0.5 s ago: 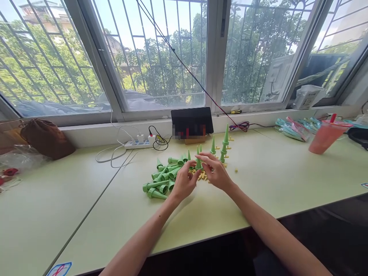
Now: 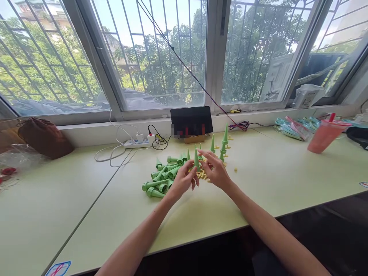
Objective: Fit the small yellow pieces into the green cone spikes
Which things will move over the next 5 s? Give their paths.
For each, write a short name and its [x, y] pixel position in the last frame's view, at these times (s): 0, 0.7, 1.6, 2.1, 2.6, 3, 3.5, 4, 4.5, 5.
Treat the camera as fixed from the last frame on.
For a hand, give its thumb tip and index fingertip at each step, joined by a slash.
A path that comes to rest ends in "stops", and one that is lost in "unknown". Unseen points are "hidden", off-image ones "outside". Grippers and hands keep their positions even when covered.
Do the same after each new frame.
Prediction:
small yellow valve piece: hidden hidden hidden hidden hidden hidden hidden [198, 171] [197, 169] [197, 163]
left hand: [200, 167]/[201, 162] [193, 162]/[198, 162] [200, 168]/[205, 163] [200, 168]/[203, 163] [194, 162]/[195, 162] stops
right hand: [203, 161]/[197, 151] [204, 158]/[202, 153] [202, 160]/[201, 160] [203, 158]/[201, 159] [203, 170]/[200, 173] [203, 176]/[201, 178] [202, 177]/[203, 179] [201, 176]/[203, 178] [199, 168]/[202, 170] [199, 164]/[201, 167]

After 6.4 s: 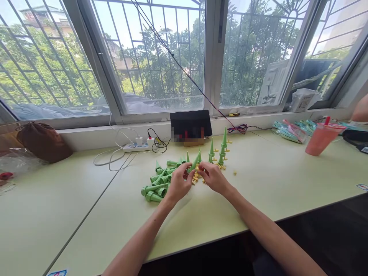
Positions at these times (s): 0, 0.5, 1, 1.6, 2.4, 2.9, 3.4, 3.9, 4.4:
right hand: [199, 170]/[201, 173] [200, 171]/[203, 174] [200, 170]/[199, 175] [199, 169]/[199, 174] [197, 171]/[195, 168] [197, 171]/[194, 169] [199, 169]/[197, 174] [200, 167]/[199, 172] [198, 168]/[196, 166]

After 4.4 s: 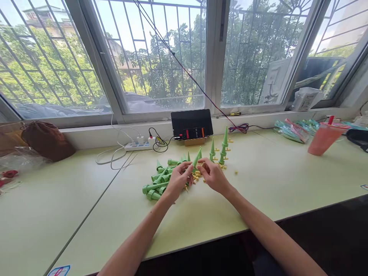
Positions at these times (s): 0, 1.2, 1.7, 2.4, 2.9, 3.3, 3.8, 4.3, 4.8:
right hand: [199, 167]/[197, 165] [197, 169]/[199, 173] [198, 168]/[201, 174] [199, 167]/[204, 175] [198, 168]/[202, 176] stops

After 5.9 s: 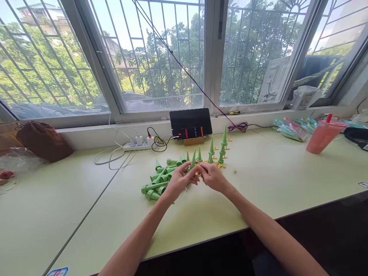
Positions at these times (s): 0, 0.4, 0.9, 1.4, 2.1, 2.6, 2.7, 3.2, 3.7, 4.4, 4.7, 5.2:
left hand: [199, 169]/[201, 164] [198, 167]/[198, 168] [200, 171]/[200, 169] [199, 168]/[199, 165] [194, 163]/[196, 167] stops

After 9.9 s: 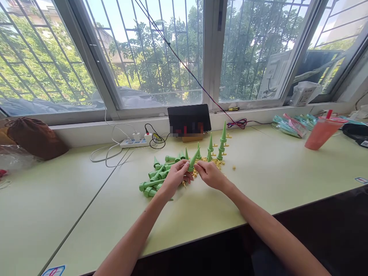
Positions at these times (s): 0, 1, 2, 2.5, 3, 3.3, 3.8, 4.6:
green cone spike: [192, 164] [192, 164] [192, 163] [192, 164] [191, 163] [191, 164] [191, 168] [193, 172]

